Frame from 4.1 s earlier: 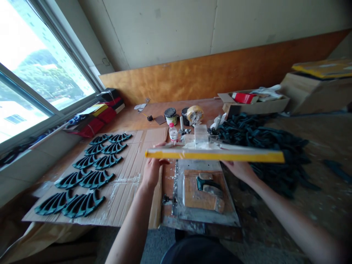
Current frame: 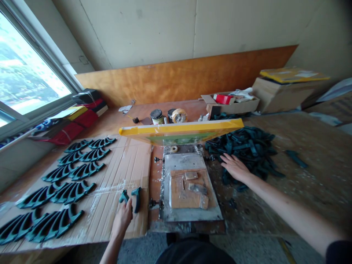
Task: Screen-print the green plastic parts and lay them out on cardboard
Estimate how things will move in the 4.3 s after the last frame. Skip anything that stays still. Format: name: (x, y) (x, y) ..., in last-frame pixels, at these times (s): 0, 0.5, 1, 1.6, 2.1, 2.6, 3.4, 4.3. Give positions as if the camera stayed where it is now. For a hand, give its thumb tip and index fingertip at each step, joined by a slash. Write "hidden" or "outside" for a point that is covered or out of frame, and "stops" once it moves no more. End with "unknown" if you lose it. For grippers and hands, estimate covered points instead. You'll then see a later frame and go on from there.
green mesh printing screen frame: (183, 135) (183, 135) (186, 177) (185, 184) (185, 186) (190, 139) (190, 130) (187, 183)
ink squeegee: (185, 148) (185, 148) (185, 148) (189, 189) (183, 172) (175, 152) stops
green plastic handle part: (124, 198) (126, 207) stops
green plastic handle part: hidden (198, 178) hidden hidden hidden (191, 181) hidden (113, 214)
left hand: (134, 197)/(135, 206) (139, 177)/(136, 181) (143, 173)/(153, 174) (157, 192)/(156, 185) (157, 192)/(154, 183) (134, 145)/(146, 145) unknown
right hand: (226, 168)/(220, 167) (203, 178)/(196, 171) (206, 165)/(202, 164) (196, 187)/(194, 191) (187, 175)/(182, 168) (198, 175)/(203, 175) (228, 180)/(224, 179) unknown

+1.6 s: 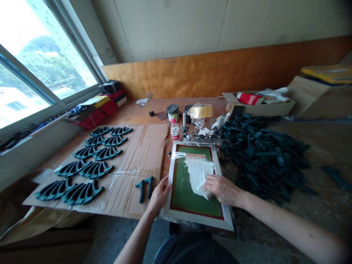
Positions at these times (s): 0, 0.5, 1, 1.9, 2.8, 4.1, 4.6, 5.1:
green mesh printing screen frame: (196, 182) (196, 183) (207, 138) (207, 129) (198, 181) (201, 174) (207, 129) (207, 129)
ink squeegee: (206, 187) (205, 169) (206, 146) stops
green plastic handle part: hidden hidden (206, 179) hidden (138, 194) stops
green plastic handle part: hidden hidden hidden (239, 182) hidden hidden (200, 174) (125, 203)
left hand: (170, 184)/(169, 177) (171, 183)/(168, 175) (157, 136)/(167, 137) unknown
right hand: (211, 186)/(208, 189) (202, 173)/(198, 165) (213, 175)/(218, 176) (245, 185)/(240, 183) unknown

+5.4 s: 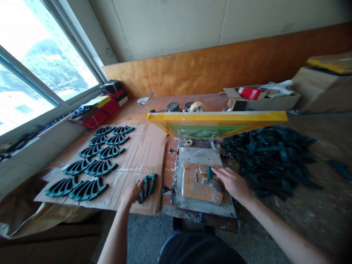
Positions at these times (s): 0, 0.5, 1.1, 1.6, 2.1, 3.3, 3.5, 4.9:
green mesh printing screen frame: (207, 125) (204, 162) (197, 178) (198, 178) (209, 135) (213, 128) stops
ink squeegee: (202, 140) (202, 140) (201, 179) (203, 171) (204, 127) stops
green plastic handle part: (153, 183) (153, 183) (153, 183) (153, 183) (153, 183) (153, 183) (153, 183) (145, 123)
green plastic handle part: (147, 186) (147, 186) (147, 186) (147, 186) (147, 186) (147, 186) (147, 186) (141, 124)
green plastic handle part: (142, 191) (142, 191) (142, 191) (142, 191) (142, 191) (142, 191) (142, 191) (135, 123)
green plastic handle part: (139, 197) (137, 195) (133, 192) (133, 192) (133, 192) (133, 192) (133, 192) (132, 124)
green plastic handle part: (212, 173) hidden hidden hidden (207, 177) (128, 199) (129, 196) (131, 126)
green plastic handle part: hidden hidden hidden hidden hidden (217, 172) (203, 177) hidden
left hand: (145, 176)/(146, 185) (154, 153)/(166, 155) (171, 180)/(169, 175) (171, 179)/(170, 173) (155, 132)/(167, 134) (132, 193)/(134, 206) (139, 192)/(134, 193) (145, 128)/(143, 126)
right hand: (224, 176)/(213, 169) (225, 164)/(221, 163) (211, 182)/(208, 186) (204, 174)/(198, 170) (216, 164)/(221, 166) (225, 174)/(219, 166) (210, 177)/(202, 174) unknown

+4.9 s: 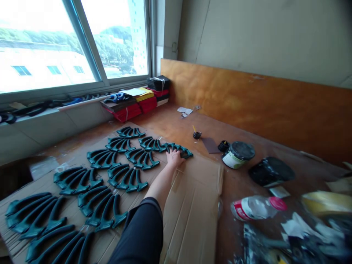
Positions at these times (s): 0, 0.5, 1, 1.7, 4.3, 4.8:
green plastic handle part: (172, 147) (176, 154) stops
left hand: (185, 160)/(182, 154) (236, 191)/(230, 179) unknown

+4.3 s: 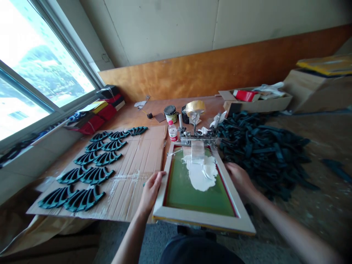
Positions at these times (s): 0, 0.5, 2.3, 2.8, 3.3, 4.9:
green mesh printing screen frame: (198, 182) (195, 183) (200, 131) (200, 131) (198, 181) (206, 143)
ink squeegee: (197, 152) (203, 183) hidden hidden (198, 149) (198, 149)
left hand: (160, 174)/(164, 171) (169, 185)/(167, 177) unknown
right hand: (222, 168)/(216, 164) (207, 182)/(205, 186) (257, 180)/(257, 177) (211, 176)/(213, 176) unknown

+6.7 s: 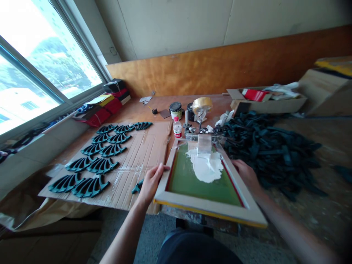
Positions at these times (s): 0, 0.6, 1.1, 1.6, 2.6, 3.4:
green mesh printing screen frame: hidden (198, 179) (199, 179) (212, 147) (211, 126) (204, 167)
ink squeegee: (205, 144) (207, 181) (207, 178) (205, 131) stops
green plastic handle part: hidden hidden hidden (208, 178) (133, 196) (131, 198)

